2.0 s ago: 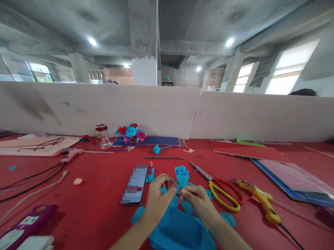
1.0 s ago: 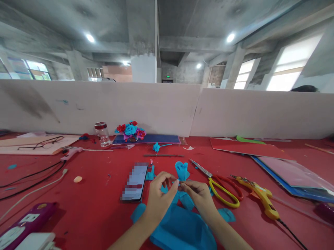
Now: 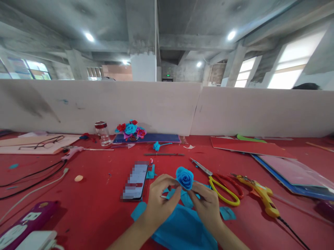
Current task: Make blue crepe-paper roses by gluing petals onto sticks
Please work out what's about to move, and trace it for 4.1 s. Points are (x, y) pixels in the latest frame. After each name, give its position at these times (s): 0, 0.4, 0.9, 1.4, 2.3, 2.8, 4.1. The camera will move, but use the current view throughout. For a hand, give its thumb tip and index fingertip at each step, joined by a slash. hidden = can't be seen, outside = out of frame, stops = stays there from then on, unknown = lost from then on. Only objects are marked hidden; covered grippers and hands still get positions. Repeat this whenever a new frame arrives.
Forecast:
blue crepe-paper rose on a stick: (185, 178) (186, 178) (186, 169) (193, 174) (185, 164) stops
left hand: (179, 186)/(181, 189) (180, 190)/(183, 191) (181, 182)/(184, 182) (186, 188)/(191, 195) (180, 188)/(185, 192) stops
right hand: (185, 189)/(182, 190) (187, 189)/(184, 192) (184, 183)/(182, 185) (186, 185)/(184, 186) (183, 181)/(182, 178) (186, 179)/(187, 187) (194, 176)/(192, 177)

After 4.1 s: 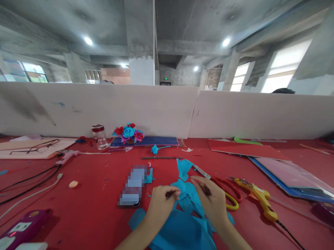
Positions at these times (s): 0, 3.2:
blue crepe-paper rose on a stick: (184, 168) (202, 182)
yellow hot glue gun: (258, 195) (250, 197)
right hand: (193, 180)/(191, 181) (240, 211)/(253, 224)

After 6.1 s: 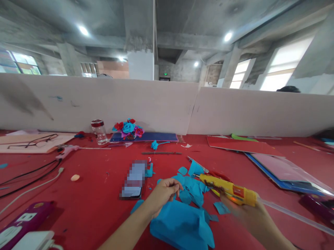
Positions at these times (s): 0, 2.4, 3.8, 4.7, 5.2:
blue crepe-paper rose on a stick: (195, 168) (190, 158) (186, 168) (205, 235) (183, 184)
yellow hot glue gun: (232, 191) (253, 198) (248, 185) stops
left hand: (183, 185)/(182, 190) (178, 174)/(181, 178) (173, 174)/(176, 174) (183, 192)/(192, 199) (179, 180)/(183, 187)
right hand: (222, 196)/(225, 200) (233, 195)/(232, 198) (234, 184)/(232, 187) stops

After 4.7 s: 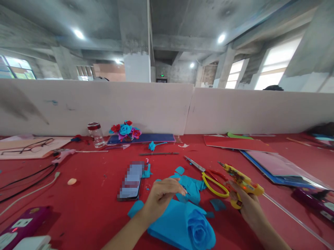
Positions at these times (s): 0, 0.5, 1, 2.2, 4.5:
blue crepe-paper rose on a stick: (199, 230) (179, 182) (174, 172) (180, 162) (178, 160)
yellow hot glue gun: (243, 183) (243, 182) (243, 182) hidden (206, 181)
left hand: (178, 190)/(187, 197) (174, 179)/(179, 185) (170, 178)/(175, 184) (172, 182)/(176, 178) (169, 181)/(173, 178)

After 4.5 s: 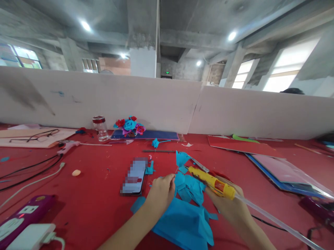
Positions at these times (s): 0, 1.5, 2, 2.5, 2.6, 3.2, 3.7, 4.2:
blue crepe-paper rose on a stick: (182, 159) (179, 158) (180, 158) (173, 152) (173, 152) (174, 153) (174, 153) (178, 158)
yellow hot glue gun: (214, 183) (215, 183) (253, 181) (249, 180) stops
blue crepe-paper petal: hidden hidden hidden hidden hidden (193, 181) (191, 170) (192, 169)
right hand: (208, 185)/(209, 183) (210, 184)/(210, 184) (250, 178)/(247, 183) unknown

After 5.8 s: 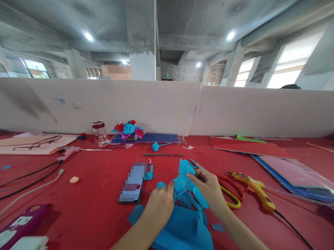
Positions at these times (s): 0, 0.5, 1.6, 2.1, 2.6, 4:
right hand: (188, 173)/(195, 181) (190, 172)/(195, 180) (196, 175)/(198, 175) (195, 174)/(195, 171) (196, 172)/(197, 173) (192, 182)/(186, 178)

